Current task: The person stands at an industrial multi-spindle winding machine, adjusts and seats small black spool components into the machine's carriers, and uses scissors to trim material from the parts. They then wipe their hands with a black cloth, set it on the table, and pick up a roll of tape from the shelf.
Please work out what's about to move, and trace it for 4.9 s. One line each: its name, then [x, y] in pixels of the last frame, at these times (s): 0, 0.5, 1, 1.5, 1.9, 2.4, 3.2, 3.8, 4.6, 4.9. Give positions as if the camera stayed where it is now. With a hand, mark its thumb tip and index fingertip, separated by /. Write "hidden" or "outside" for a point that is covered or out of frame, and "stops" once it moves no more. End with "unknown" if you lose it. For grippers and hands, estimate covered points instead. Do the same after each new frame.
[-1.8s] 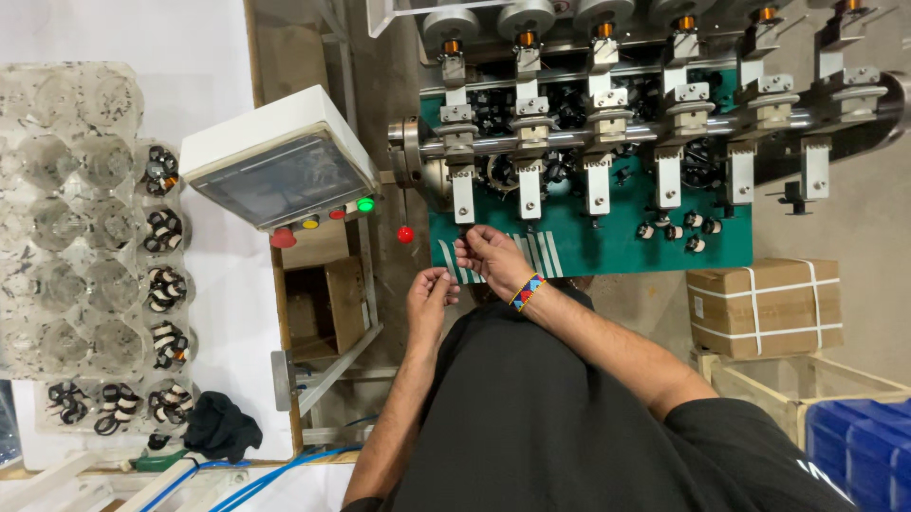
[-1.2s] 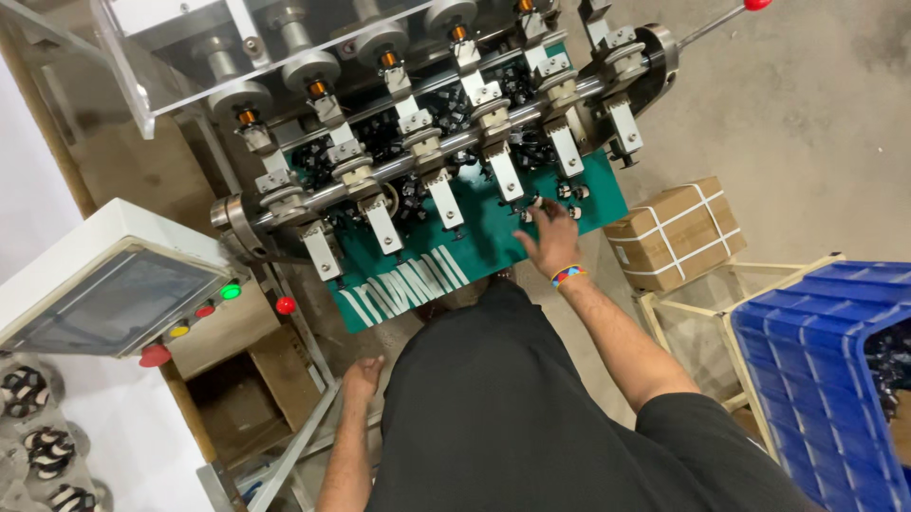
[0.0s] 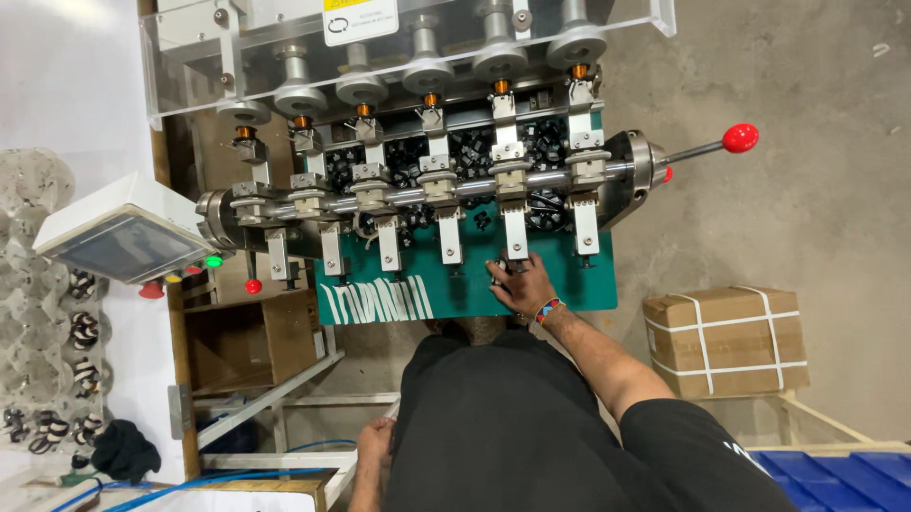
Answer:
bunch of small black taped spools: [508, 274] [512, 268] [512, 264] [509, 260] [472, 266] [322, 440] outside hidden hidden hidden
thin, nearly empty tape roll: [370, 225] [370, 225] [370, 225] [370, 225] [370, 225] [370, 225] [370, 225] [370, 225] [397, 273] [456, 305]
left hand: [402, 402]/[402, 411] [401, 397]/[402, 407] [406, 394]/[404, 402] [399, 411]/[399, 421] [392, 429]/[395, 438] [347, 483]/[349, 481] outside [363, 398]/[361, 388] [402, 345]/[392, 328] [455, 312]/[441, 285]
right hand: [487, 288]/[481, 258] [490, 284]/[478, 255] [492, 281]/[483, 260] [494, 267]/[490, 245] [443, 272]/[445, 261] [312, 462]/[296, 457] outside [417, 294]/[409, 271] [397, 289]/[398, 277] [452, 319]/[458, 312]

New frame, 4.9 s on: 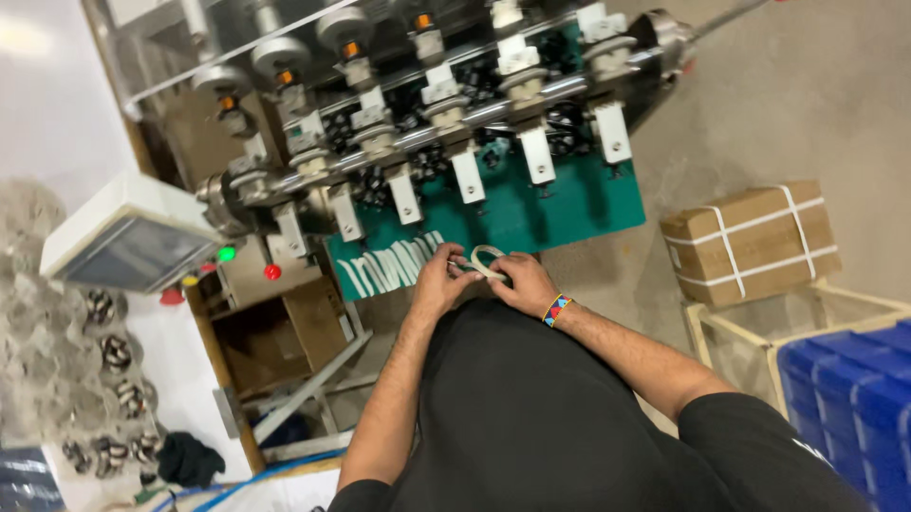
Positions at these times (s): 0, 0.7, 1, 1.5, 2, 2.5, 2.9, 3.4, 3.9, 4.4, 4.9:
thin, nearly empty tape roll: [488, 262] [566, 274] [560, 268] [543, 292] [554, 270] [554, 272] [554, 273] [546, 281] [538, 288] [538, 268] [528, 291]
left hand: [488, 270]/[467, 244] [559, 216]/[555, 207] [552, 214]/[552, 208] [554, 290]/[541, 267] [539, 213]/[531, 205] [536, 253]/[535, 216] [532, 257]/[535, 217] [532, 256]/[534, 216] [539, 274]/[526, 263] [530, 221]/[520, 204] [530, 280]/[515, 270]
right hand: [485, 279]/[490, 270] [557, 249]/[546, 273] [548, 241]/[545, 260] [523, 290]/[531, 285] [541, 245]/[530, 264] [531, 244]/[539, 260] [540, 250]/[534, 269] [533, 264]/[543, 275] [515, 279]/[519, 282] [527, 244]/[520, 264] [504, 280]/[508, 281]

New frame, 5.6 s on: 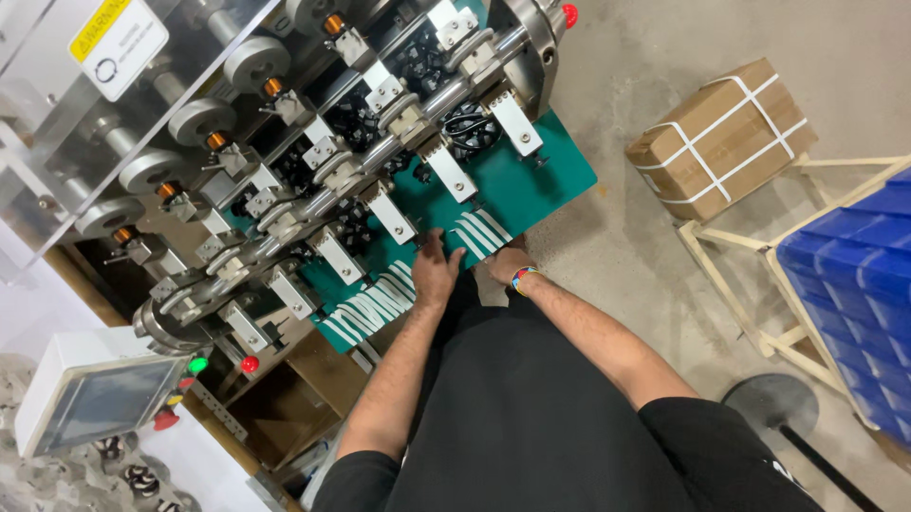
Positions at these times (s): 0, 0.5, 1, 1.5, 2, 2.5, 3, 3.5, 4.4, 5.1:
thin, nearly empty tape roll: [495, 279] [492, 274] [511, 283] [505, 287] [500, 290] [492, 276] [500, 280] [503, 292] [433, 310] [273, 426]
short cream tape strip: hidden hidden [489, 267] [474, 244] [467, 239] stops
short cream tape strip: hidden hidden hidden hidden hidden [473, 259] [465, 249] [457, 243] stops
left hand: [472, 238]/[443, 213] [491, 289]/[472, 283] [483, 240]/[481, 238] [473, 219]/[464, 218] [500, 282]/[481, 264] [470, 232]/[454, 231] [470, 238]/[440, 223] [442, 237]/[426, 223] [407, 318]/[437, 318] [277, 422]/[296, 414]
right hand: [481, 263]/[487, 265] [488, 275]/[488, 285] [500, 271]/[495, 291] [480, 242]/[484, 261] [478, 300]/[481, 283] [478, 260]/[475, 282] [475, 276]/[480, 276] [479, 279]/[487, 296] [445, 335]/[442, 324] [448, 309]/[450, 295]

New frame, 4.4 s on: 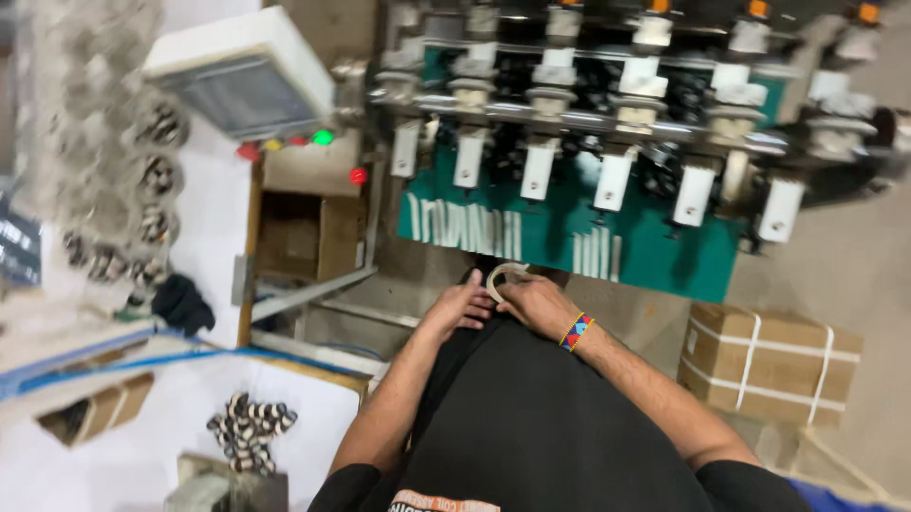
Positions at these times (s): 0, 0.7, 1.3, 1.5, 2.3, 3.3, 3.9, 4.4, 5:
thin, nearly empty tape roll: [507, 282] [285, 243] hidden hidden hidden hidden hidden hidden hidden
black cloth: [181, 304] [181, 304] [211, 282] [309, 233] [313, 233] [144, 271] stops
full roll of narrow cream tape: hidden hidden hidden outside outside outside outside outside [302, 223]
left hand: [482, 268]/[496, 289] [294, 243]/[309, 251] [202, 273]/[189, 278] [296, 235]/[292, 233] [268, 221]/[291, 214] outside outside outside [347, 231]/[336, 210]
right hand: [499, 308]/[502, 297] [504, 290]/[512, 282] [429, 263]/[424, 246] [343, 237]/[324, 213] [286, 228]/[281, 220] [406, 251]/[413, 247] [396, 253]/[407, 254] [403, 253]/[412, 251] [387, 230]/[378, 200]

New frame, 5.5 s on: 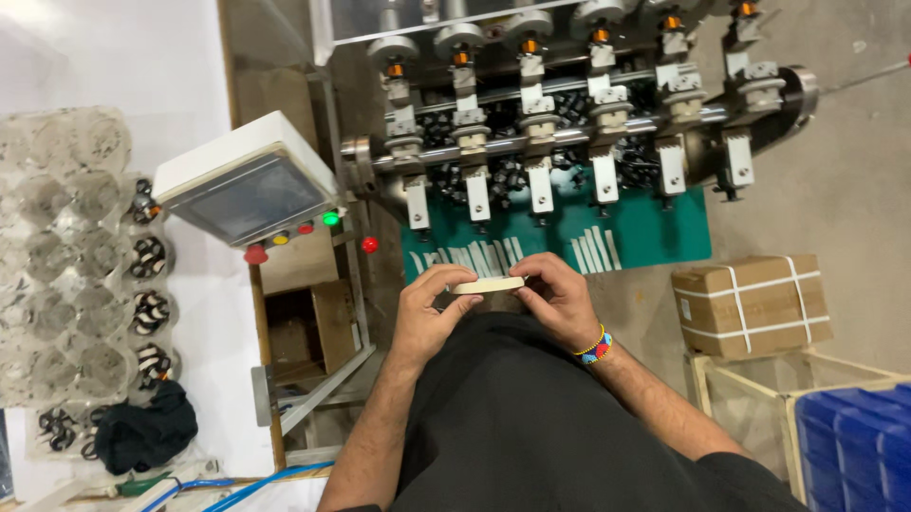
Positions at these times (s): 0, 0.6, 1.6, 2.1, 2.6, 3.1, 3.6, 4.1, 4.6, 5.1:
full roll of narrow cream tape: [488, 284] [614, 280] [595, 286] [543, 271] [517, 265] [497, 258] [497, 251] [504, 273] [493, 256] [477, 256]
left hand: [481, 298]/[473, 277] [584, 299]/[585, 281] [593, 308]/[579, 275] [551, 293]/[543, 272] [519, 289]/[514, 266] [505, 282]/[495, 258] [498, 287]/[492, 271] [493, 281]/[518, 286] [489, 271]/[494, 277] [482, 264]/[484, 276]
right hand: [521, 289]/[515, 273] [604, 303]/[625, 270] [601, 288]/[598, 268] [561, 284]/[562, 255] [541, 278]/[543, 252] [526, 264]/[526, 248] [520, 258]/[520, 242] [500, 267]/[480, 239] [515, 268]/[509, 234] [501, 304]/[493, 274]

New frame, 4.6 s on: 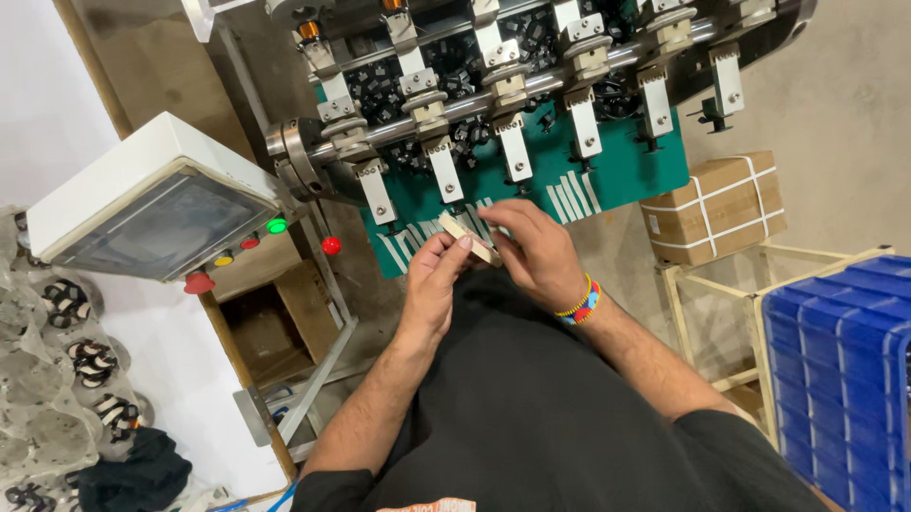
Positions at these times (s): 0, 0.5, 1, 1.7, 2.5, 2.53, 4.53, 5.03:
full roll of narrow cream tape: [467, 239] [452, 239] [448, 243] [453, 254] [504, 238] [509, 230] [513, 168] [513, 168]
left hand: [461, 244]/[468, 249] [452, 238]/[457, 250] [449, 239]/[455, 251] [446, 236]/[451, 251] [450, 230]/[466, 241] [453, 236]/[463, 244] [282, 230]/[308, 237] [286, 232]/[312, 244]
right hand: [491, 241]/[480, 209] [481, 280]/[469, 254] [476, 281]/[467, 255] [480, 267]/[473, 249] [505, 258]/[508, 242] [510, 251]/[513, 236] unknown

